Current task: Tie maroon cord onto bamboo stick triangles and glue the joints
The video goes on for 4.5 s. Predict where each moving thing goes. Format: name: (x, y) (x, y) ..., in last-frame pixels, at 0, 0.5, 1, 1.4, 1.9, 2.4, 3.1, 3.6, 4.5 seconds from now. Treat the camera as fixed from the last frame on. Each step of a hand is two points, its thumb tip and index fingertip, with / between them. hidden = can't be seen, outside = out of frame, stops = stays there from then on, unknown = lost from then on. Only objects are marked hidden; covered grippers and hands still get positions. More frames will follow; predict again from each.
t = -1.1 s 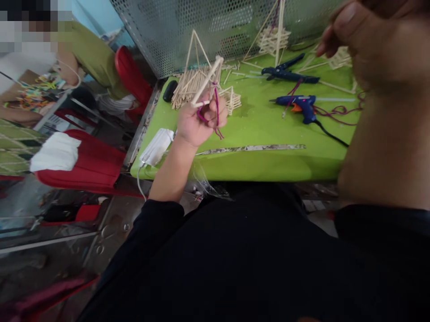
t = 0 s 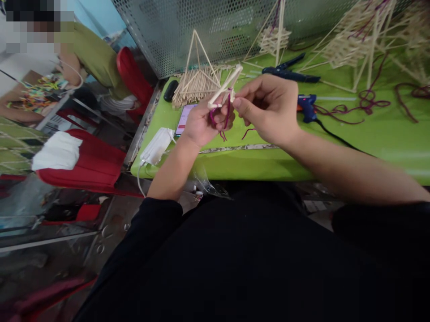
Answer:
small bamboo triangle with maroon cord tied on: (225, 89) (230, 94) (221, 89) (218, 88) (224, 91) (234, 100) (230, 103) (231, 104) (227, 95)
short loose piece of maroon cord: (250, 131) (242, 138) (246, 128) (248, 136) (239, 122) (243, 139) stops
left hand: (208, 89)/(216, 112) (215, 83)/(219, 112) (213, 90)/(219, 110) (210, 92)/(215, 111) (216, 95)/(219, 110) (223, 100)/(225, 115) (226, 100)/(224, 119) (223, 99)/(219, 119) (222, 91)/(220, 115)
right hand: (228, 104)/(238, 102) (238, 116)/(227, 102) (247, 112)/(247, 110) (258, 97)/(256, 101) (239, 110)/(245, 102) (239, 116)/(251, 105) (243, 111)/(249, 107) (243, 107)/(248, 108) (246, 113)/(239, 81)

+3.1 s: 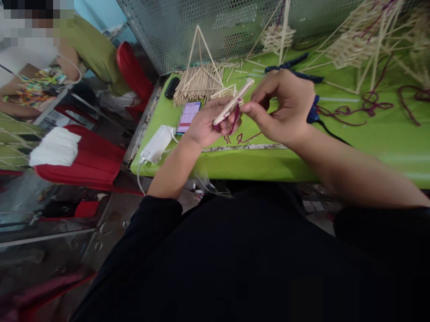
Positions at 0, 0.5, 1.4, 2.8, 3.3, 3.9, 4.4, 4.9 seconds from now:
small bamboo triangle with maroon cord tied on: (234, 102) (234, 103) (231, 93) (222, 85) (222, 86) (222, 86) (219, 85) (218, 85)
short loose piece of maroon cord: (245, 140) (245, 139) (244, 137) (240, 138) (235, 142) (238, 145) stops
left hand: (229, 99)/(227, 118) (226, 98)/(221, 118) (225, 90)/(223, 113) (212, 81)/(217, 109) (208, 81)/(214, 108) stops
right hand: (247, 110)/(252, 106) (247, 106)/(252, 107) (250, 113)/(243, 80) (238, 150)/(229, 100) (240, 159)/(233, 83) (240, 162)/(224, 117) (244, 146)/(232, 130) (248, 147)/(227, 124)

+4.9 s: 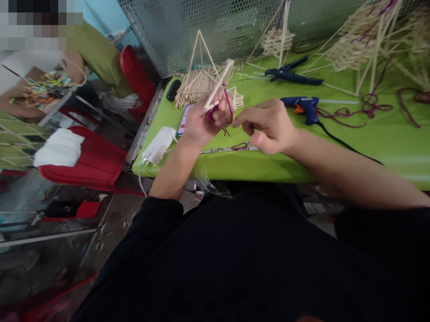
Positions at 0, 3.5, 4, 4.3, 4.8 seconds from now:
small bamboo triangle with maroon cord tied on: (219, 88) (223, 80) (220, 75) stops
short loose piece of maroon cord: (241, 145) (265, 139) (250, 136) (250, 135) (244, 140)
right hand: (248, 148)/(228, 126) (288, 51)/(244, 58) (245, 101)/(251, 100) (260, 74)/(257, 105) (237, 121)/(251, 114)

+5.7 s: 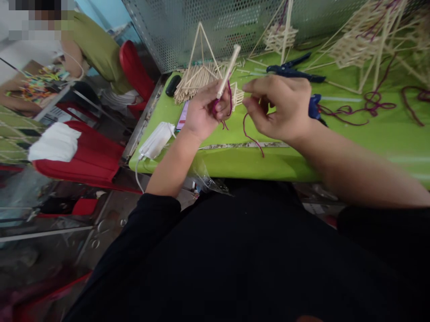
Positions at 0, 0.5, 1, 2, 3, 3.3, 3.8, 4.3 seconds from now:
small bamboo triangle with maroon cord tied on: (229, 72) (244, 90) (246, 100) (206, 88) (209, 71) (215, 76) (227, 99) (228, 93)
short loose piece of maroon cord: (246, 134) (248, 138) (248, 138) (252, 143) (249, 112) (271, 105) (268, 108) (266, 110)
left hand: (214, 77)/(217, 98) (219, 84)/(226, 101) (235, 90)/(230, 108) (205, 79)/(212, 100) (210, 74)/(213, 91) (211, 86)/(214, 95) (217, 104)/(216, 112) (222, 82)/(216, 100)
right hand: (247, 104)/(241, 96) (238, 112)/(230, 104) (237, 116)/(230, 112) (239, 124)/(245, 121) (282, 62)/(294, 66) (308, 41)/(320, 42) (305, 48)/(315, 48) (289, 61)/(300, 59)

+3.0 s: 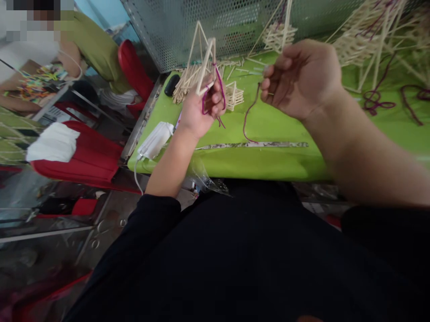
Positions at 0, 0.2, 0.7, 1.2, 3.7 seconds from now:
small bamboo triangle with maroon cord tied on: (208, 70) (214, 75) (227, 98) (228, 93) hidden
short loose piece of maroon cord: (249, 111) (270, 104) (267, 107) (265, 109) (240, 93)
left hand: (209, 73)/(212, 90) (210, 85)/(214, 94) (217, 103)/(215, 111) (222, 81)/(215, 99) (240, 78)/(239, 95)
right hand: (281, 60)/(293, 64) (308, 38)/(320, 40) (305, 46)/(315, 46) (288, 59)/(299, 58) outside/(353, 16)

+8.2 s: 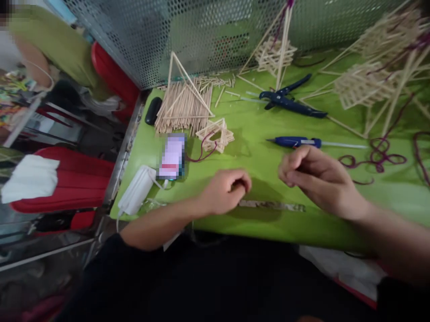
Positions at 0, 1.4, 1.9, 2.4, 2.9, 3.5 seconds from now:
small bamboo triangle with maroon cord tied on: (214, 134) (214, 134) (214, 134) (214, 134) (215, 131) (224, 134)
short loose piece of maroon cord: hidden (270, 171) (268, 177) (277, 200) (267, 181) (258, 164)
left hand: (242, 186)/(250, 191) (250, 224)/(268, 214) (249, 208)/(259, 207) (237, 160)/(231, 152) (211, 134)/(209, 132) (222, 142)/(216, 146)
right hand: (284, 174)/(290, 170) (271, 158)/(273, 153) (270, 156)/(275, 154) (266, 182)/(268, 176) unknown

